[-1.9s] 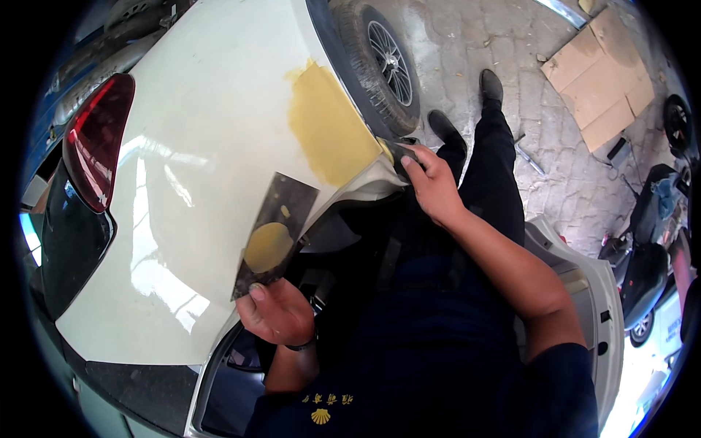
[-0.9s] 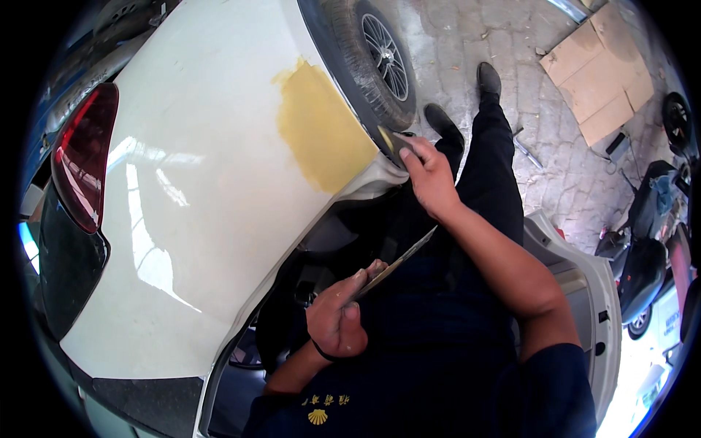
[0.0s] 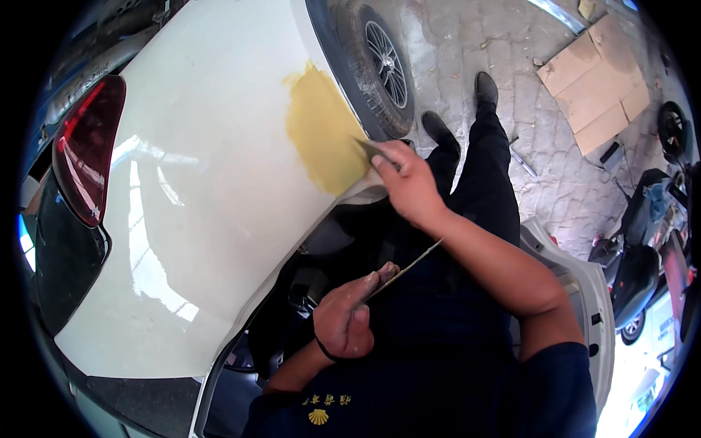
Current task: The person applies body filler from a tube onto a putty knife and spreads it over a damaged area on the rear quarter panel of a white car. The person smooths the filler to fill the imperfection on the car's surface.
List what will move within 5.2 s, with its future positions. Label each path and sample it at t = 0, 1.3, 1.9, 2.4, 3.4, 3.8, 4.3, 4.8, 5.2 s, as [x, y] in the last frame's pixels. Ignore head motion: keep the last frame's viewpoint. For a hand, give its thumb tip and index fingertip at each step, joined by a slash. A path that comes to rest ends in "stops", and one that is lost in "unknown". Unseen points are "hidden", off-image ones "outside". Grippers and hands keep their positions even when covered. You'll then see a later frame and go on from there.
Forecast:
gray filler spreader: [371, 153] [358, 101] [363, 93] [353, 102] [365, 96] [346, 89] [362, 94] [337, 88] [359, 83]
left hand: [360, 306]/[371, 273] [351, 299]/[365, 267] [346, 297]/[361, 263] [352, 297]/[367, 265] [347, 297]/[362, 263] [348, 298]/[362, 265] [353, 300]/[367, 267] stops
right hand: [380, 156]/[373, 142] [360, 93]/[354, 96] [362, 80]/[356, 86] [351, 84]/[341, 89] [362, 79]/[354, 85] [336, 81]/[330, 85] [360, 76]/[354, 80] [332, 94]/[330, 93] [355, 68]/[349, 70]

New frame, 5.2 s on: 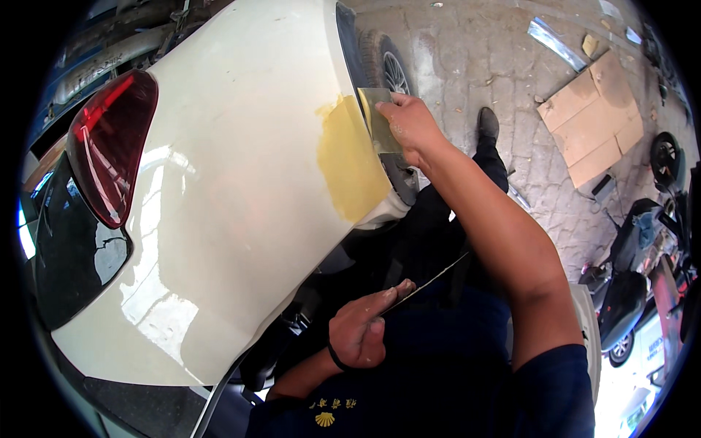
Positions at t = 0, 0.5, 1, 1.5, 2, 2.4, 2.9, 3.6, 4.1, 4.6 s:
metal putty blade with blob of yellow filler: [424, 285] [420, 288] [417, 290] [422, 296] [432, 306] [436, 307] [438, 301] [441, 301] [433, 299] [430, 299]
gray filler spreader: [379, 118] [353, 108] [364, 112] [336, 129] [370, 192] [363, 136] [348, 151] [373, 166] [345, 149] [387, 226]
right hand: [378, 104]/[370, 104] [354, 114]/[351, 102] [377, 122]/[360, 106] [365, 137]/[332, 126] [380, 209]/[361, 198] [385, 143]/[362, 131] [365, 167]/[338, 159] [396, 173]/[374, 161] [363, 162]/[337, 154] [400, 234]/[385, 224]

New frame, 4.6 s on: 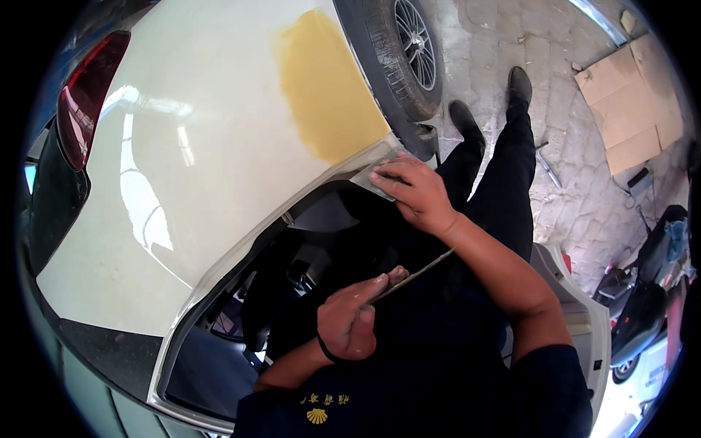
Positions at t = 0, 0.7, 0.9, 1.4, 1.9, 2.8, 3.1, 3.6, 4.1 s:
metal putty blade with blob of yellow filler: [413, 276] [352, 226] [358, 229] [320, 252] [364, 273] [381, 286] [386, 284] [356, 255] [335, 224]
gray filler spreader: [379, 177] [459, 195] [396, 223] [405, 154] [373, 147] [330, 197] [389, 128] [374, 243] [383, 211]
left hand: [367, 307]/[380, 275] [317, 241]/[330, 223] [333, 250]/[339, 225] [284, 291]/[284, 260] [322, 302]/[334, 276] [323, 314]/[338, 291] [329, 320]/[342, 291] [320, 253]/[333, 239] [307, 248]/[314, 230]
right hand: [396, 189]/[376, 175] [465, 211]/[450, 191] [414, 241]/[390, 223] [408, 160]/[402, 143] [373, 163]/[372, 138] [349, 209]/[338, 183] [395, 138]/[390, 120] [387, 258]/[360, 240] [404, 231]/[377, 212]

